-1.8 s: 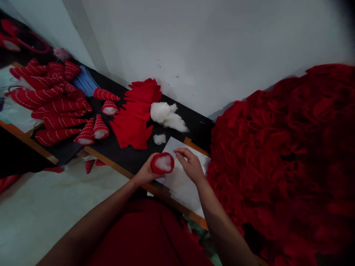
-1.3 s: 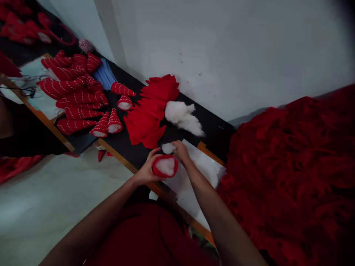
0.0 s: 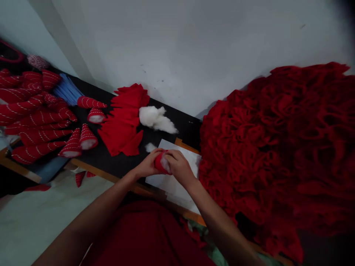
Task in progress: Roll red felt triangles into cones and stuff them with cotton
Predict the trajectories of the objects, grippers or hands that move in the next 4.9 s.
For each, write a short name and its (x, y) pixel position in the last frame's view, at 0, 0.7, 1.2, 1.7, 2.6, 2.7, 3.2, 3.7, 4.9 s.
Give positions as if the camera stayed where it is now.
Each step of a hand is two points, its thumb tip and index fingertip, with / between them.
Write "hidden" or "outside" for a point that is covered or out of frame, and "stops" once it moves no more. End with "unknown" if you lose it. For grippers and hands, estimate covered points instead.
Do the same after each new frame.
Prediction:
red felt cone with cotton stuffing: (162, 163) (164, 163) (161, 166) (163, 167) (161, 168) (161, 168) (159, 169) (156, 171) (156, 171)
left hand: (167, 175)/(168, 155) (166, 173)/(164, 152) (160, 176)/(156, 157) (157, 163)/(159, 160) (156, 162)/(158, 160) (156, 161)/(157, 159) (151, 168)/(156, 157) (155, 166)/(155, 162) (160, 169)/(155, 162)
right hand: (169, 160)/(162, 157) (173, 162)/(167, 155) (167, 166)/(166, 159) (164, 166)/(163, 158) (166, 167)/(165, 159) (163, 171)/(164, 159) (164, 168)/(162, 163) (162, 168)/(162, 166) (161, 173)/(161, 170)

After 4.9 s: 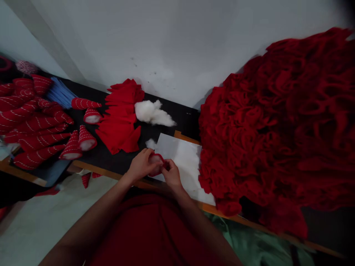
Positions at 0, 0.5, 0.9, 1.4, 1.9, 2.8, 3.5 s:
red felt cone with cotton stuffing: (156, 164) (155, 167) (156, 168) (158, 165) (158, 164) (160, 164) (160, 154)
left hand: (159, 162)/(155, 156) (155, 161)/(155, 159) (153, 161)/(156, 159) (153, 161)/(159, 157) (155, 157)/(157, 154) (154, 157)/(155, 154) (166, 171)/(161, 143)
right hand: (161, 166)/(162, 163) (161, 163)/(160, 162) (157, 165)/(157, 162) (160, 165)/(158, 160) (167, 161)/(165, 157) (167, 159)/(166, 157) (171, 155)/(163, 150)

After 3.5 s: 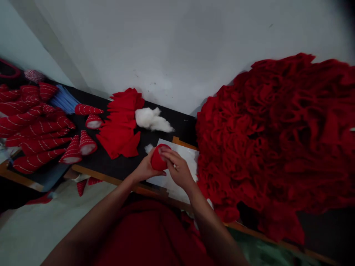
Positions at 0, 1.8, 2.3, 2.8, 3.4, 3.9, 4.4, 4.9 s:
red felt cone with cotton stuffing: (160, 157) (168, 175) (203, 185) (228, 213) (267, 237) (229, 205) hidden hidden
left hand: (165, 175)/(161, 147) (163, 156)/(161, 155) (183, 167)/(181, 163) (222, 199)/(215, 190) (269, 261)/(254, 227) (233, 219)/(222, 203) (222, 236)/(218, 227) (157, 159)/(156, 150)
right hand: (170, 159)/(162, 154) (177, 154)/(173, 157) unknown

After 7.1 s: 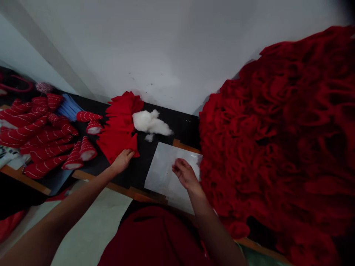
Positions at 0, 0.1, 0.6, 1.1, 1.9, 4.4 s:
empty red felt cone: (131, 146) (133, 145) (150, 160) (151, 163) (159, 160) (162, 184)
left hand: (129, 158)/(136, 154) (131, 157)/(138, 152) (146, 170)/(150, 161) (146, 169)/(150, 167) (170, 171)/(170, 169) (162, 160)/(155, 143)
right hand: (176, 162)/(178, 162) (175, 162)/(177, 161) (169, 166)/(172, 165) (172, 171)/(173, 170) (166, 162)/(164, 160) (141, 160)/(141, 150)

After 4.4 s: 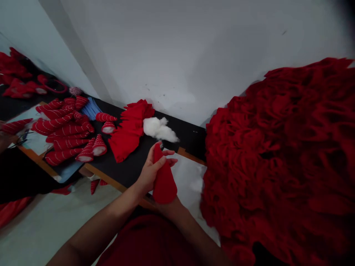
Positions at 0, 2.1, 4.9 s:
left hand: (166, 157)/(162, 144) (161, 157)/(164, 153) (164, 156)/(163, 148)

